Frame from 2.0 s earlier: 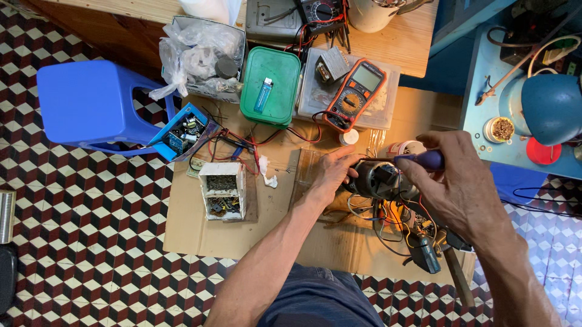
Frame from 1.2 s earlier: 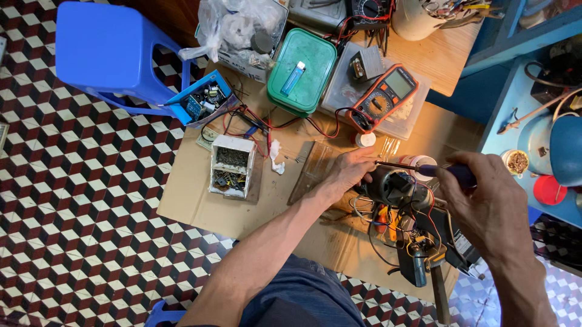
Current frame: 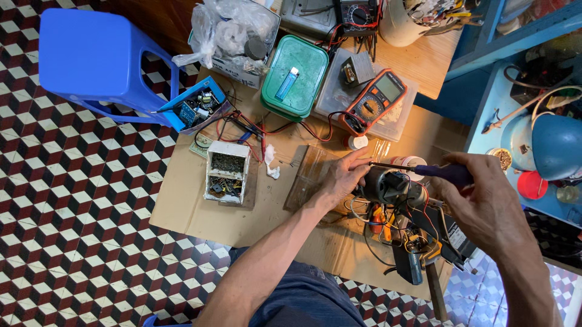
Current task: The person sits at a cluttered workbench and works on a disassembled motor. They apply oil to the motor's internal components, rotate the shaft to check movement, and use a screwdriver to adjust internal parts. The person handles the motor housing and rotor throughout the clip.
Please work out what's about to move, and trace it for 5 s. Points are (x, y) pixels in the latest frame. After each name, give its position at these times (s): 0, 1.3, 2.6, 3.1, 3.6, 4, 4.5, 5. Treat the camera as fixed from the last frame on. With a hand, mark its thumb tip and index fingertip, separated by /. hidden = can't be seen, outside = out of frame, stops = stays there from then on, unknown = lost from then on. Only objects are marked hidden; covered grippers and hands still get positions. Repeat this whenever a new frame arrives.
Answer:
purple-handled screwdriver: (422, 170) (417, 172) (424, 190) (419, 196) (420, 193) (415, 195) (423, 186) (418, 189)
left hand: (367, 167)/(366, 148) (366, 168)/(372, 166) (367, 183)/(372, 180) (368, 183)/(372, 179) (369, 180)/(372, 177) stops
right hand: (440, 173)/(447, 158) (433, 183)/(444, 172) (432, 197)/(446, 183) (437, 201)/(450, 200) (442, 199)/(452, 207) (429, 210)/(443, 191) (437, 189)/(447, 178) (432, 194)/(447, 189)

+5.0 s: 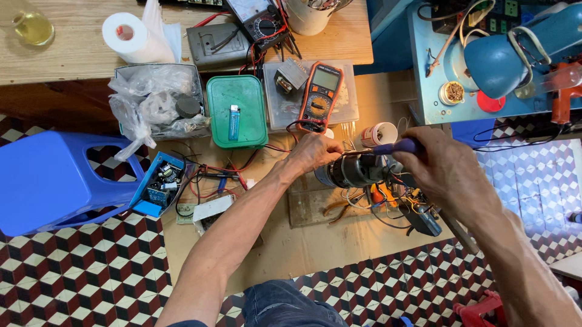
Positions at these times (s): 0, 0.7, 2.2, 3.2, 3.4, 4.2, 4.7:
purple-handled screwdriver: (380, 150) (382, 197) (307, 194) (305, 195) (307, 193) (274, 196) (274, 196)
left hand: (338, 155)/(340, 151) (276, 170)/(275, 166) (261, 188)/(256, 181) (256, 192)/(249, 187) (254, 183)/(248, 180) (254, 190)/(245, 184) (255, 189)/(248, 186)
right hand: (392, 149)/(405, 136) (406, 204)/(408, 208) (310, 214)/(314, 212) (307, 216)/(314, 214) (309, 212)/(322, 206) (273, 184)/(274, 183) (269, 190)/(274, 188)

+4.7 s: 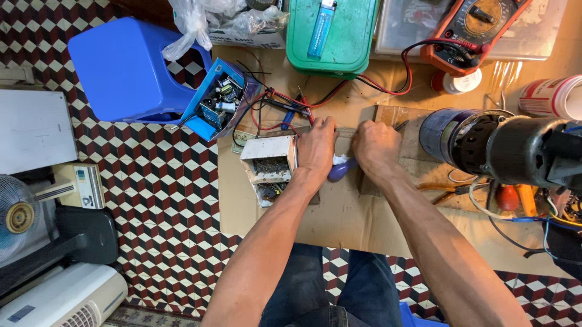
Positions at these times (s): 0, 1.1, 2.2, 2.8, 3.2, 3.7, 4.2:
small metal screws: hidden hidden hidden hidden hidden (507, 250) (566, 245)
left hand: (337, 134)/(330, 128) (354, 136)/(354, 129) (353, 185)/(356, 178) (442, 215)/(445, 206) (463, 213)/(463, 199) (452, 191)/(453, 183) (481, 158)/(481, 152)
right hand: (355, 139)/(362, 138) (363, 169)/(360, 167) (373, 201)/(375, 189) (466, 246)/(471, 233) (496, 251)/(505, 240) (519, 241)/(511, 236) (580, 244)/(567, 226)

